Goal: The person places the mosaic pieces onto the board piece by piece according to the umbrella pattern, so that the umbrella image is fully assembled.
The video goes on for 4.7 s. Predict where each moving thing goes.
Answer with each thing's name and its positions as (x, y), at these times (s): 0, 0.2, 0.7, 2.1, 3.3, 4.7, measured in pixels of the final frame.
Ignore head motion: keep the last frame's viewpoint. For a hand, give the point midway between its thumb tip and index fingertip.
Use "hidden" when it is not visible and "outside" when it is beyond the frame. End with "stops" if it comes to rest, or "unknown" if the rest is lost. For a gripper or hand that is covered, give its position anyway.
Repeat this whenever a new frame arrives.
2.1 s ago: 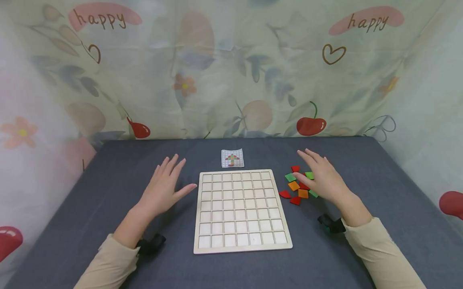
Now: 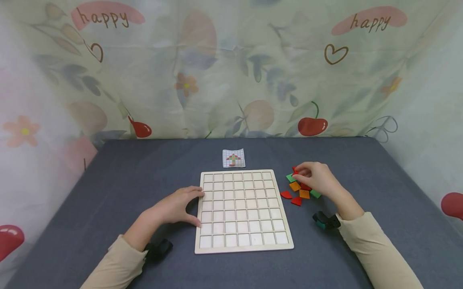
red triangle tile: (296, 172) (284, 174) (259, 178) (238, 184) stops
red quarter-circle tile: (286, 195) (286, 195) (286, 195) (286, 195) (286, 195) (282, 185)
right hand: (292, 174) (281, 175) (258, 178) (237, 185) (282, 184) (280, 186)

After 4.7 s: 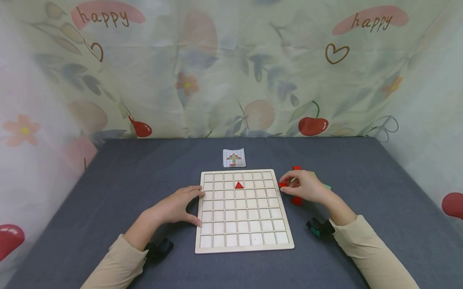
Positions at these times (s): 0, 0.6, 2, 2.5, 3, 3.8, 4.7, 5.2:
red quarter-circle tile: (283, 185) (275, 183) (251, 192) stops
red quarter-circle tile: (297, 201) (297, 201) (297, 201) (297, 201) (297, 201) (297, 201) (290, 194) (278, 192)
right hand: (280, 186) (271, 184) (250, 189) (249, 190) (251, 189) (292, 198) (286, 194) (275, 194)

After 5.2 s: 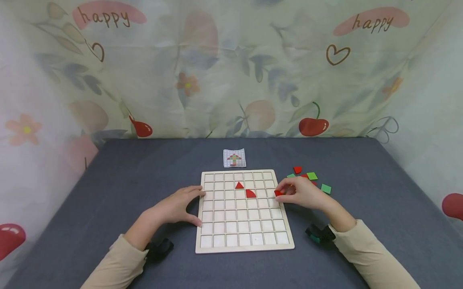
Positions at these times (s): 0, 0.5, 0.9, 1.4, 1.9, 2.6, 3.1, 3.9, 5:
red quarter-circle tile: (279, 193) (266, 194) (263, 198) (263, 201) stops
green square tile: (291, 176) (291, 176) (291, 176) (291, 176) (291, 176) (291, 176) (291, 176) (272, 179) (241, 191)
right hand: (275, 195) (263, 197) (258, 200) (259, 202) (266, 192) (288, 177) (289, 176) (270, 178) (239, 191)

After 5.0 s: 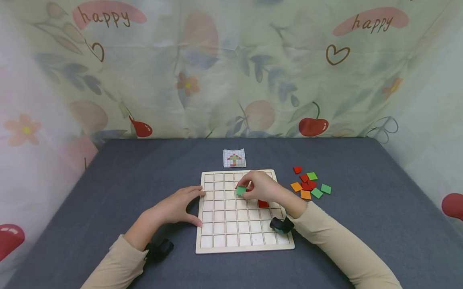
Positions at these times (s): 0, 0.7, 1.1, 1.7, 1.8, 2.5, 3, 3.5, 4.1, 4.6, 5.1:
green square tile: (317, 193) (317, 193) (317, 193) (317, 193) (317, 193) (317, 193) (316, 191) (313, 185) (290, 188) (273, 192) (261, 197)
right hand: (239, 191) (239, 193) (239, 194) (254, 185) (262, 183) (305, 182) (311, 191) (308, 186) (286, 188) (271, 193) (260, 197)

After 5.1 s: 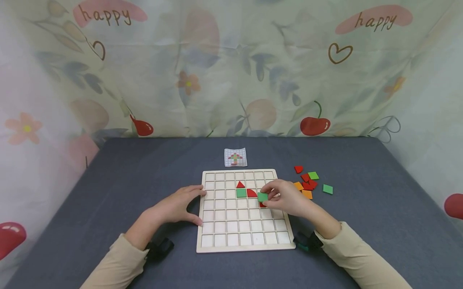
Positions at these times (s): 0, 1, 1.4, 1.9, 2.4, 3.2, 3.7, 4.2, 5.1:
green square tile: (263, 197) (253, 202) stops
orange square tile: (298, 185) (298, 185) (298, 185) (298, 185) (298, 186) (297, 186) (295, 184) (287, 181) (262, 189)
right hand: (261, 197) (252, 202) (252, 202) (253, 201) (280, 184) (295, 185) (293, 184) (285, 181) (263, 189)

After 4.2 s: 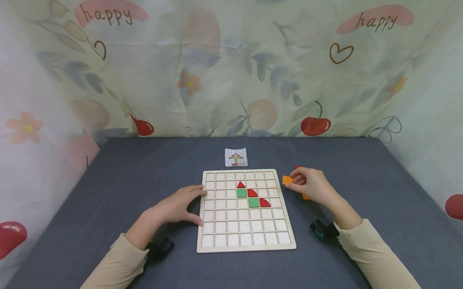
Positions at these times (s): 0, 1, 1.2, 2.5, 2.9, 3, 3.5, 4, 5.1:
orange square tile: (287, 181) (262, 189) (259, 190) (244, 201) stops
right hand: (286, 181) (263, 188) (260, 190) (245, 201) (245, 201) (245, 202) (245, 200) (267, 187) (311, 174)

